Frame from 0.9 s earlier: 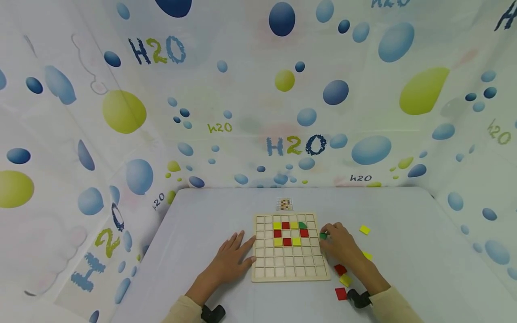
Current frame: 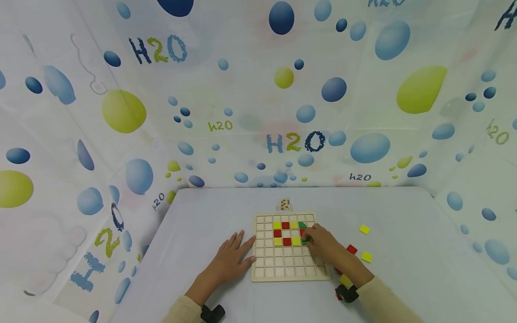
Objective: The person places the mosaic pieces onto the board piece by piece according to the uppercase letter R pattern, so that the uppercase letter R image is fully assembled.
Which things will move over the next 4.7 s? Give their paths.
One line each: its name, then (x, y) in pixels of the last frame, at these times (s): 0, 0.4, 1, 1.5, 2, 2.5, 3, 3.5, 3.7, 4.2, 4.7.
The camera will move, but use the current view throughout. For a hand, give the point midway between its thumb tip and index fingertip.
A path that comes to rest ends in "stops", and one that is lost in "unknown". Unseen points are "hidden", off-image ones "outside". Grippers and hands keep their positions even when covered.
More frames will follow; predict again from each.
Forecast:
red square tile: (351, 249) (351, 247) (352, 243) (345, 232) (322, 230) (286, 245) (279, 249) stops
right hand: (298, 244) (303, 239) (345, 243) (337, 235) (314, 232) (278, 247) (272, 252) (276, 250) (294, 237) (350, 223) (351, 224)

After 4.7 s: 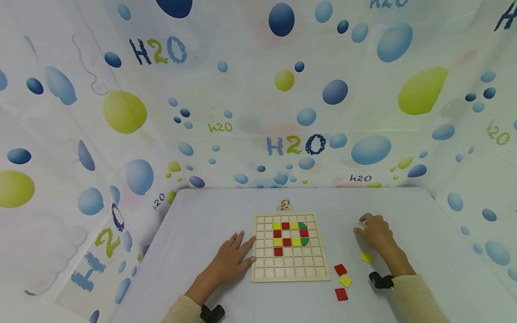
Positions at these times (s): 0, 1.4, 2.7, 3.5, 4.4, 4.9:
yellow square tile: (363, 225) (325, 231) (288, 253) stops
yellow square tile: (366, 257) (366, 257) (366, 257) (364, 255) (358, 246) (334, 240)
right hand: (352, 228) (316, 233) (281, 255) (345, 251) (349, 248) (325, 242)

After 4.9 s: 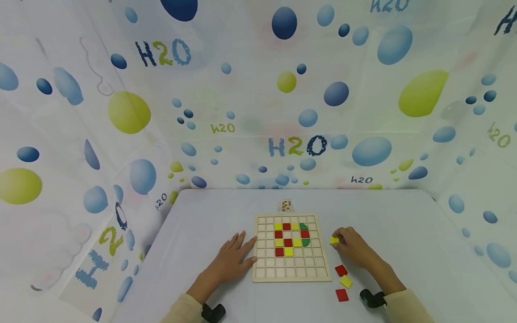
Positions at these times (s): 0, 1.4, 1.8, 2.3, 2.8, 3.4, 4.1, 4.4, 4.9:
yellow square tile: (334, 240) (280, 263) stops
red square tile: (341, 270) (341, 270) (341, 268) (342, 265) (340, 254) (308, 253) (299, 261) stops
right hand: (326, 242) (274, 266) (309, 264) (337, 268) (330, 257) (298, 255) (290, 265) (298, 265) (332, 290)

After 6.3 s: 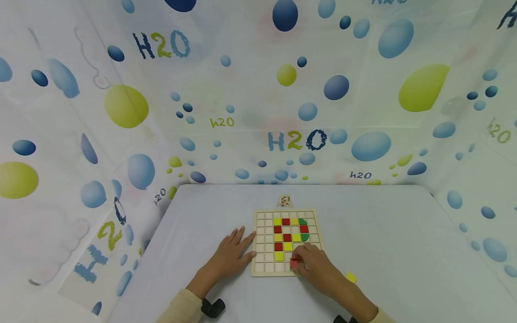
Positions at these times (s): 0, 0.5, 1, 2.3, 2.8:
red square tile: (295, 265) (279, 266) stops
yellow square tile: (351, 277) (351, 277) (351, 277) (346, 263) (324, 257)
right hand: (286, 265) (271, 270) (272, 270) (337, 266) (318, 258)

